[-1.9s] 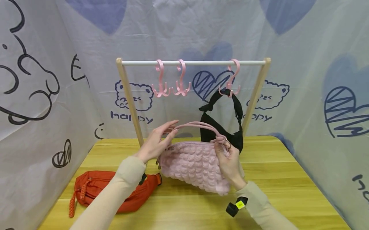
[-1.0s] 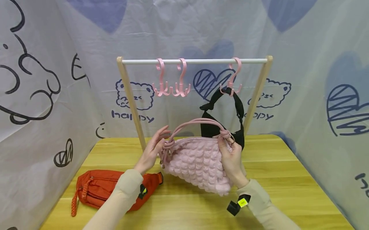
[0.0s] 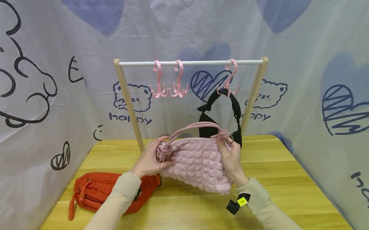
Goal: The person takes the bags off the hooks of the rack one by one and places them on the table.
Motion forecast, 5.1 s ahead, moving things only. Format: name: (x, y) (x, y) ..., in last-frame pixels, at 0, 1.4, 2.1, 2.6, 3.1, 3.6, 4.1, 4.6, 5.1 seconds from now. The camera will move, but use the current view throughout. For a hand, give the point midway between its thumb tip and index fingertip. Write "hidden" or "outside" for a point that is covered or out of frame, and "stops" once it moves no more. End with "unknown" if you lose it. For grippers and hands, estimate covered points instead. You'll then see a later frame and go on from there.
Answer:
pink quilted handbag: (197, 164) (187, 171) (186, 174) (188, 181) (190, 190) (192, 193) (193, 195) stops
left hand: (172, 148) (159, 150) (161, 150) (162, 155) (164, 164) (163, 166) (156, 171) (152, 179) (151, 181)
right hand: (214, 136) (210, 150) (211, 161) (212, 165) (214, 169) (214, 170) (215, 168) (208, 172) (184, 197)

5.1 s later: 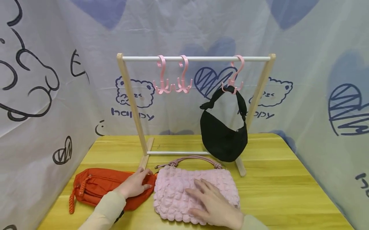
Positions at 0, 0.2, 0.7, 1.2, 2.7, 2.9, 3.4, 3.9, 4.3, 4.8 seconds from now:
orange waist bag: (110, 188) (110, 187) (108, 190) (106, 191) (104, 196) stops
left hand: (153, 178) (153, 178) (152, 179) (150, 180) (149, 175) (150, 167) (161, 153) (176, 141) (187, 129) (200, 113)
right hand: (186, 195) (184, 198) (183, 197) (181, 196) (181, 193) (184, 184) (193, 168) (203, 150) (216, 134) (228, 115)

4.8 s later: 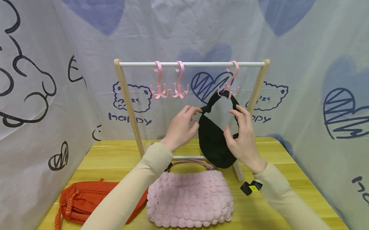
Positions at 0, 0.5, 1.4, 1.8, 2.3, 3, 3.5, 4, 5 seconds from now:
black crescent bag: (218, 143) (221, 144) (221, 145) (220, 144) (222, 144) (216, 146) (212, 146) stops
pink multi-prong hook: (230, 82) (230, 82) (230, 82) (229, 82) (229, 82) (221, 83) (217, 83) (216, 83) (214, 82)
left hand: (197, 117) (209, 103) (217, 98) (217, 96) (217, 97) (210, 99) (204, 90) (208, 96) (208, 100)
right hand: (225, 118) (229, 106) (225, 103) (224, 104) (224, 104) (224, 105) (220, 104) (220, 103) (217, 98)

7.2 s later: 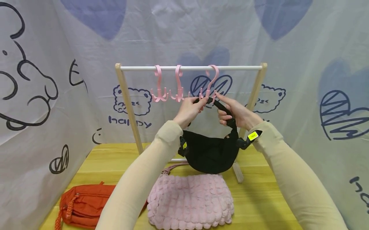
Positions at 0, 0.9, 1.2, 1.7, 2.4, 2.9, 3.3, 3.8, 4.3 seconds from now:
black crescent bag: (210, 153) (212, 150) (213, 150) (214, 147) (214, 147) (217, 146) (222, 148) stops
pink multi-prong hook: (210, 85) (211, 85) (211, 84) (211, 84) (211, 85) (216, 85) (219, 84) (221, 85) (223, 84)
left hand: (204, 104) (205, 104) (205, 103) (205, 103) (205, 103) (210, 104) (211, 97) (211, 95) (210, 94)
right hand: (216, 102) (215, 95) (213, 94) (210, 96) (212, 97) (217, 96) stops

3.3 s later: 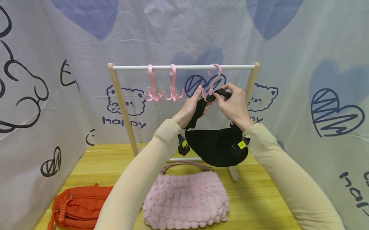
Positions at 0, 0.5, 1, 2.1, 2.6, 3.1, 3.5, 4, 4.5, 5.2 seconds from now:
black crescent bag: (216, 147) (217, 148) (215, 147) (212, 144) (209, 142) (210, 142) (212, 141) (210, 149) (207, 157) (207, 158)
left hand: (205, 97) (205, 94) (204, 93) (207, 94) (207, 93) (208, 94) (207, 96) (205, 102) (208, 103) (210, 101)
right hand: (214, 94) (215, 95) (214, 95) (215, 95) (215, 96) (216, 95) (216, 95) (217, 104) (219, 117) (220, 130)

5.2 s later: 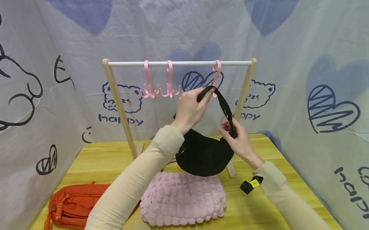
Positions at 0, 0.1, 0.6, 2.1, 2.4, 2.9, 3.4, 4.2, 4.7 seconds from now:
black crescent bag: (204, 155) (205, 153) (202, 150) (215, 145) (212, 144) (211, 146) (210, 152) (204, 152) (202, 150)
left hand: (207, 98) (207, 98) (208, 98) (195, 136) (186, 124) (181, 131) (180, 142) (178, 138) (180, 138)
right hand: (218, 127) (218, 128) (219, 134) (237, 121) (237, 122) (238, 122) (238, 123) (233, 131) (228, 132)

